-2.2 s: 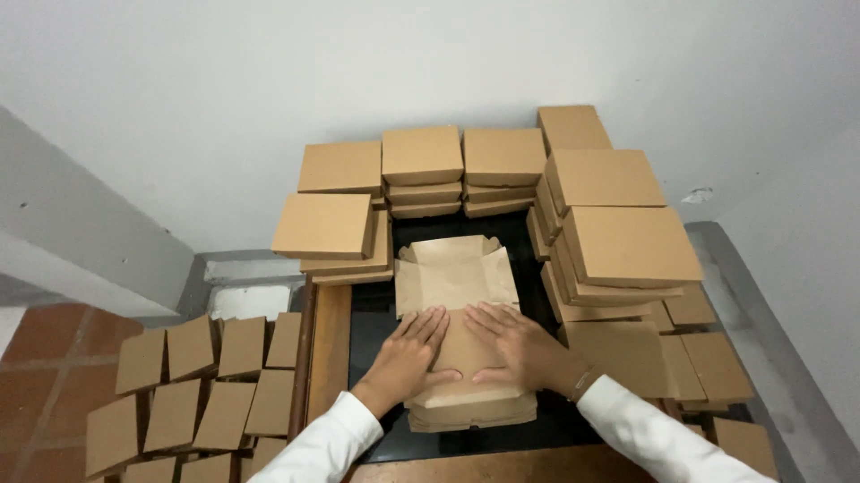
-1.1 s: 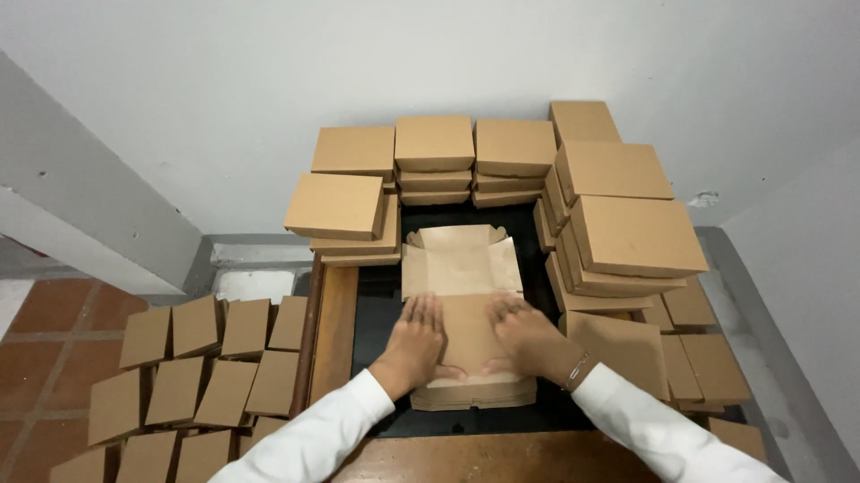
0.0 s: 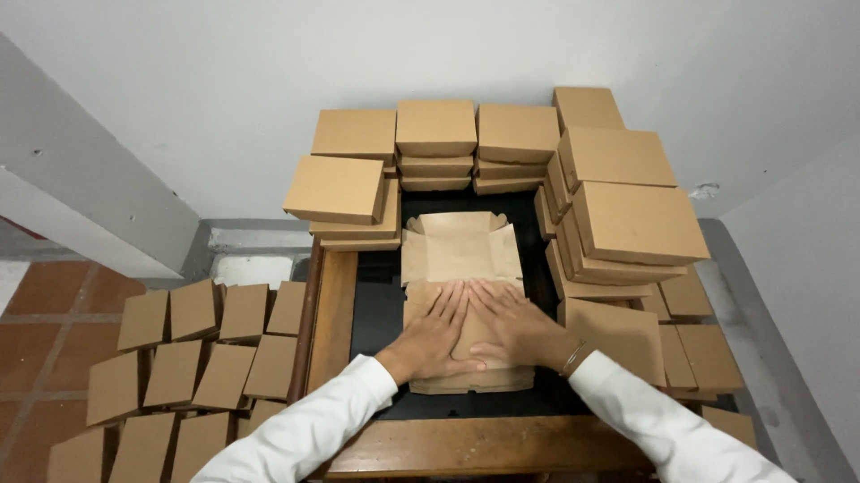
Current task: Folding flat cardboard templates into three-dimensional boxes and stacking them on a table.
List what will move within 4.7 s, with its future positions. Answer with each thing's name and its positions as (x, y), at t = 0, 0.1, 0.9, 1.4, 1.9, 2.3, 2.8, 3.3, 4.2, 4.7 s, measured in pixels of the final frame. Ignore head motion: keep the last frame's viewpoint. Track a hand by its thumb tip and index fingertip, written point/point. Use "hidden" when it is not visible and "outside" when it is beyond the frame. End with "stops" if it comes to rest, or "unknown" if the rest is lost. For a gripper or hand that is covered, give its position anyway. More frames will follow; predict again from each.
flat cardboard box template: (466, 326) (467, 325) (475, 313) (469, 275) (434, 227) (459, 252) (432, 258) (448, 329) (464, 334) (469, 339)
left hand: (489, 372)/(470, 296) (478, 372)/(464, 294) (463, 342)/(447, 335) (410, 278)/(420, 268) (384, 259)/(393, 253) (325, 244)/(376, 239) (312, 237)/(369, 243) (403, 270)/(394, 250) (410, 270)/(418, 266) (418, 285)/(423, 278)
right hand: (465, 356)/(467, 295) (475, 348)/(475, 292) (533, 284)/(517, 276) (518, 290)/(544, 239) (522, 285)/(542, 251) (539, 234)/(556, 214) (516, 207)/(519, 190) (475, 246)/(474, 241) (501, 264)/(490, 262) (495, 281)/(487, 275)

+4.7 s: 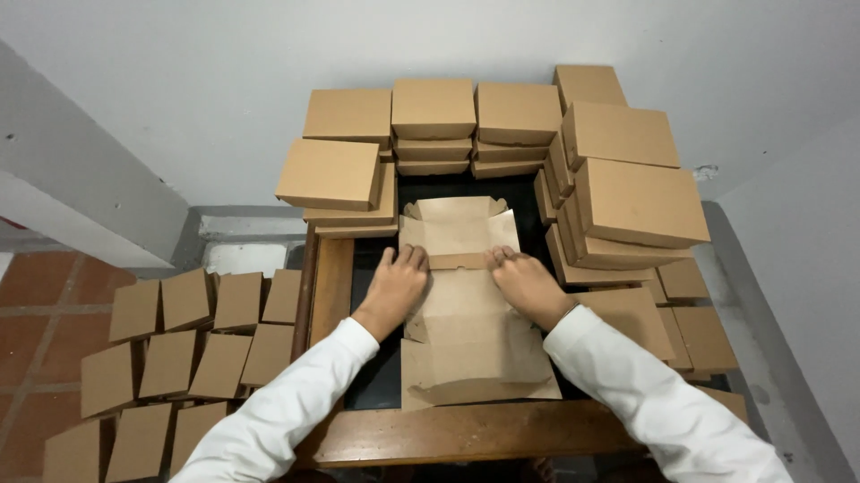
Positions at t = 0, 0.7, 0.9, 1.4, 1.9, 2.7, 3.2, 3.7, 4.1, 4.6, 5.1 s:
flat cardboard box template: (470, 326) (472, 329) (472, 328) (472, 327) (472, 323) (473, 322) (457, 305) (457, 289) (502, 251) (505, 283) (513, 285)
left hand: (417, 272)/(423, 264) (446, 296)/(455, 263) (437, 295)/(444, 262) (435, 293)/(432, 277) (464, 287)/(483, 259) (461, 265)/(468, 257) (417, 225)/(436, 219) (402, 212)/(408, 214) (409, 207)/(411, 197) (412, 257)/(395, 246) (414, 257)/(417, 260)
right hand: (496, 267)/(488, 261) (487, 286)/(487, 288) (500, 285)/(481, 269) (505, 292)/(491, 269) (559, 377)/(525, 312) (551, 334)/(532, 309) (563, 393)/(543, 335) (540, 387)/(532, 330) (585, 297)/(618, 286) (588, 283)/(606, 246) (597, 271)/(610, 234)

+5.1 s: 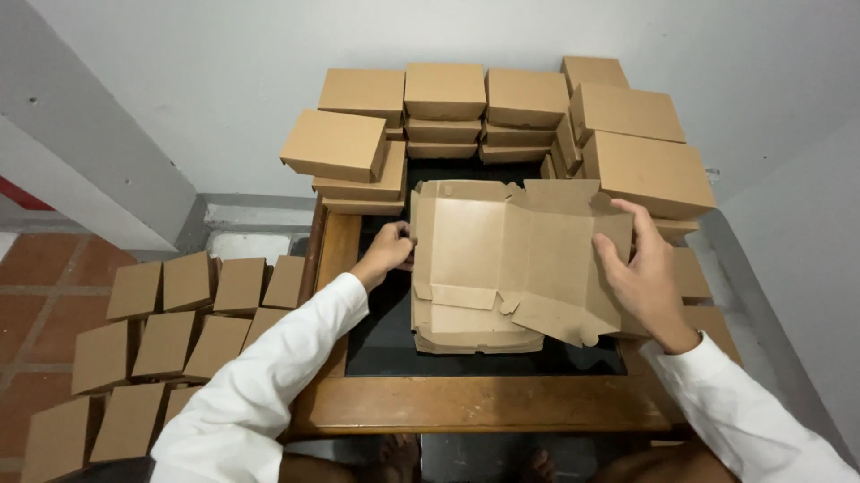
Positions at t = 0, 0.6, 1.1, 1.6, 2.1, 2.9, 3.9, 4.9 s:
flat cardboard box template: (517, 258) (488, 275) (506, 287) (500, 285) (501, 285) (503, 283) (504, 284) (500, 276)
stack of flat cardboard templates: (476, 267) (461, 295) stops
left hand: (418, 239)/(420, 242) (385, 261)/(382, 265) (413, 342)/(418, 324) (422, 327)/(421, 322) (410, 308)/(421, 304) (417, 328)/(408, 279) (423, 336)/(409, 279) (436, 332)/(434, 318)
right hand: (602, 241)/(616, 205) (548, 251)/(560, 192) (600, 265)/(575, 212) (481, 352)/(447, 346) (451, 356)/(431, 335) (478, 362)/(454, 332) (477, 362)/(451, 336) (489, 349)/(479, 326)

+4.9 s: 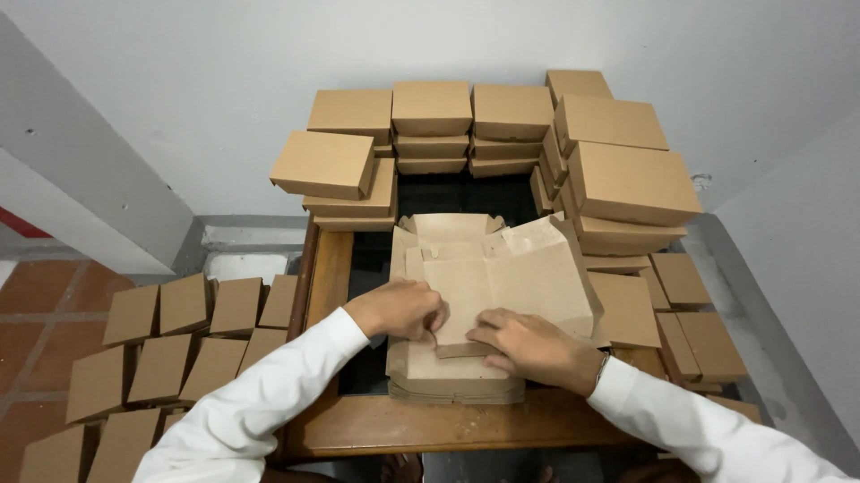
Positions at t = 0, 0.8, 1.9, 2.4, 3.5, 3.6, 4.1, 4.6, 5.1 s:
flat cardboard box template: (494, 287) (472, 284) stops
left hand: (432, 346)/(430, 332) (410, 347)/(418, 341) (420, 335)/(408, 309) (407, 322)/(401, 288) (417, 325)/(400, 284) (422, 325)/(414, 292) (429, 329)/(412, 297) (457, 323)/(446, 293) (467, 327)/(458, 323)
right hand: (486, 362)/(476, 338) (469, 338)/(464, 336) (494, 332)/(467, 333) (492, 331)/(470, 334) (509, 331)/(477, 334) (510, 330)/(476, 333) (509, 325)/(477, 311) (501, 328)/(485, 320) (496, 333)/(485, 324)

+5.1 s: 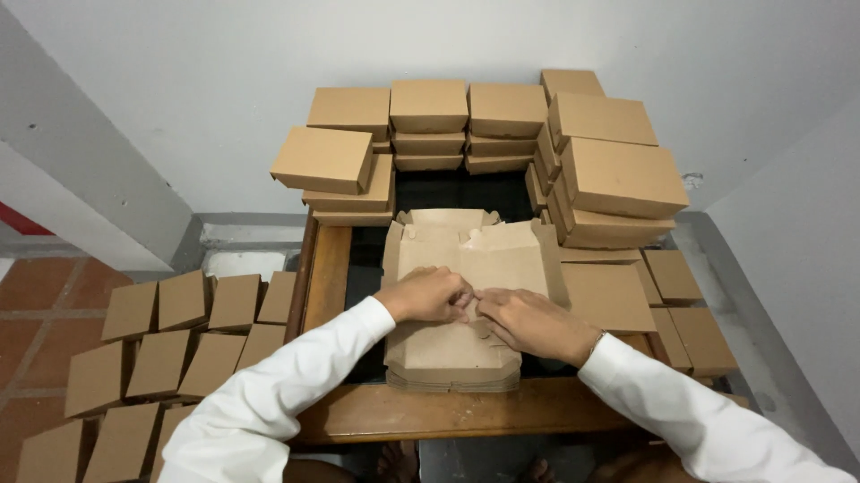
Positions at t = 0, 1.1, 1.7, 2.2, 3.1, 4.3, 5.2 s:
flat cardboard box template: (470, 274) (443, 272) (440, 270) (440, 270) (443, 273) (418, 276) (415, 275)
left hand: (464, 318)/(455, 314) (448, 323)/(436, 318) (440, 307)/(438, 299) (441, 307)/(435, 293) (455, 313)/(436, 291) (432, 353)/(426, 320) (449, 303)/(442, 307)
right hand: (492, 323)/(481, 315) (464, 338)/(458, 325) (456, 342)/(443, 322) (459, 339)/(441, 322) (486, 337)/(470, 302) (479, 355)/(477, 316) (490, 304)/(472, 290)

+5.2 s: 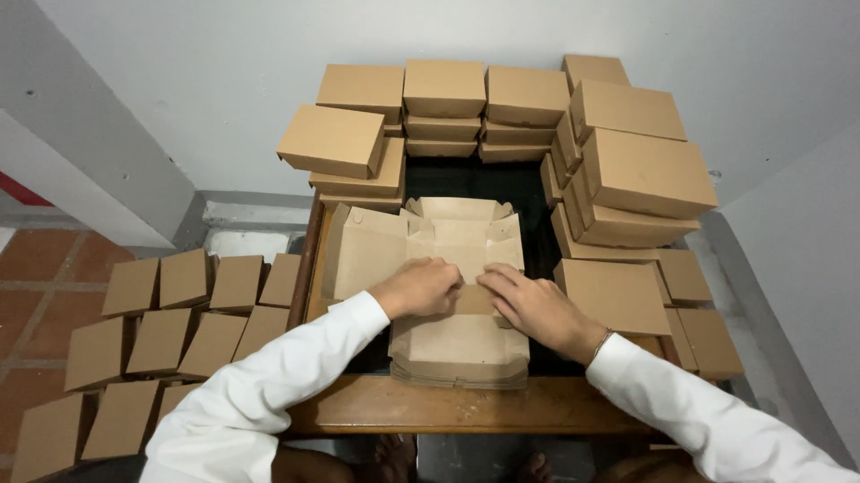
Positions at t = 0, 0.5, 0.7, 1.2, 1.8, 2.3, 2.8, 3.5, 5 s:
left hand: (455, 296)/(447, 300) (444, 304)/(445, 270) (447, 315)/(446, 269) (465, 291)/(469, 265) (472, 291)/(475, 249) (454, 314)/(435, 274) (454, 306)/(437, 273) (472, 317)/(469, 298) (458, 330)/(451, 299)
right hand: (498, 299)/(480, 284) (496, 324)/(478, 319) (500, 322)/(469, 318) (518, 313)/(493, 321) (524, 309)/(494, 316) (517, 306)/(507, 311) (515, 323)/(510, 317) (504, 348)/(508, 317) (507, 314)/(488, 323)

